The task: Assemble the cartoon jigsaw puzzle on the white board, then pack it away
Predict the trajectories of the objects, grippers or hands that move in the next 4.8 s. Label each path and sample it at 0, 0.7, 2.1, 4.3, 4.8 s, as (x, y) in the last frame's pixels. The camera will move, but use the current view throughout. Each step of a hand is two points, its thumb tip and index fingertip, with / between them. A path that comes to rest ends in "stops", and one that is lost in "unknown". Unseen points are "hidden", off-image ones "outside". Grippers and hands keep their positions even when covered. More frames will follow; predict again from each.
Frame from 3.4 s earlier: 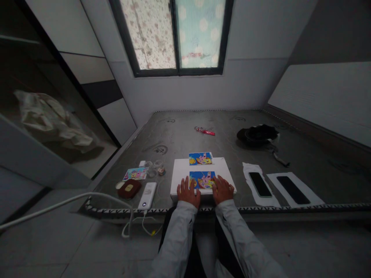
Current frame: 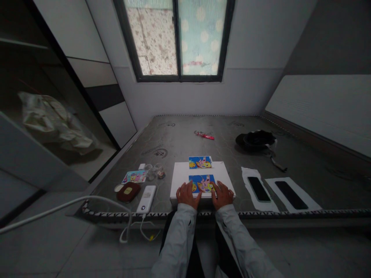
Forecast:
left hand: (199, 191)/(191, 181) (198, 192)/(193, 183) (212, 256)/(211, 248) unknown
right hand: (214, 190)/(213, 183) (215, 190)/(214, 184) (211, 206)/(212, 211) (202, 224)/(203, 223) (210, 219)/(208, 215)

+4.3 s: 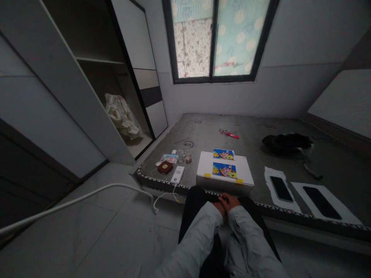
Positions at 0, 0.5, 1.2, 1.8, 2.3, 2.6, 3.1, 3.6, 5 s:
right hand: (220, 198)/(220, 199) (227, 196)/(225, 194) (224, 196)/(225, 192) (222, 197)/(223, 192) (227, 199)/(224, 194) (231, 201)/(224, 194) stops

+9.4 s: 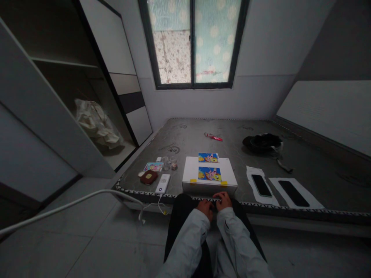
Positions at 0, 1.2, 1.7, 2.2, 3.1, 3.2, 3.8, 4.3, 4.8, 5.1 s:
left hand: (210, 212)/(213, 208) (209, 211)/(213, 208) (209, 210)/(213, 210) (208, 212)/(212, 211) (209, 212)/(213, 212) (209, 212)/(213, 212) (206, 212)/(212, 211) (202, 201)/(207, 200) (196, 176)/(198, 174) (197, 169)/(198, 167)
right hand: (220, 203)/(214, 198) (220, 204)/(214, 198) (219, 204)/(213, 199) (220, 203)/(214, 200) (247, 213)/(241, 210) (245, 211)/(240, 208) (227, 200)/(221, 197) (223, 199)/(218, 199) (217, 189)/(214, 186) (210, 188)/(207, 183)

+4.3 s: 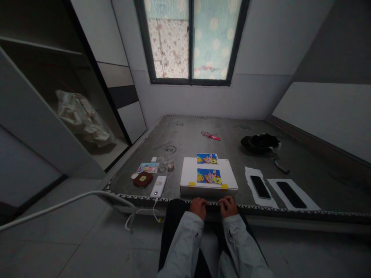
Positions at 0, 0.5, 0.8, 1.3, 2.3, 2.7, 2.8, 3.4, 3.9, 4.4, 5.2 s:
left hand: (202, 206)/(207, 205) (195, 179)/(197, 177) (196, 171)/(197, 169) (198, 170)/(197, 168) (199, 169)/(199, 167) (199, 169)/(199, 168) (199, 169)/(199, 168) (199, 169)/(198, 168) (199, 169)/(198, 168) (198, 170)/(198, 169) (199, 172)/(199, 170)
right hand: (224, 204)/(219, 203) (217, 192)/(214, 189) (210, 191)/(207, 186) (202, 188)/(200, 178) (202, 185)/(199, 177) (201, 181)/(200, 178) (201, 179)/(200, 175) (199, 178)/(199, 170) (199, 178)/(199, 170) (199, 178)/(199, 172) (199, 178)/(199, 174)

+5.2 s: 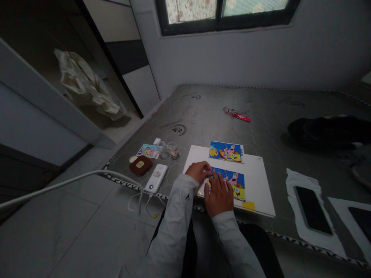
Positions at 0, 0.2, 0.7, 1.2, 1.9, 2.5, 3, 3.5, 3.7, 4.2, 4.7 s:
left hand: (210, 174)/(210, 170) (207, 172)/(208, 167) (207, 178)/(208, 174) (208, 179)/(208, 175) (208, 178)/(209, 175) (208, 178)/(209, 175) (204, 175)/(205, 173) (206, 185)/(207, 179) stops

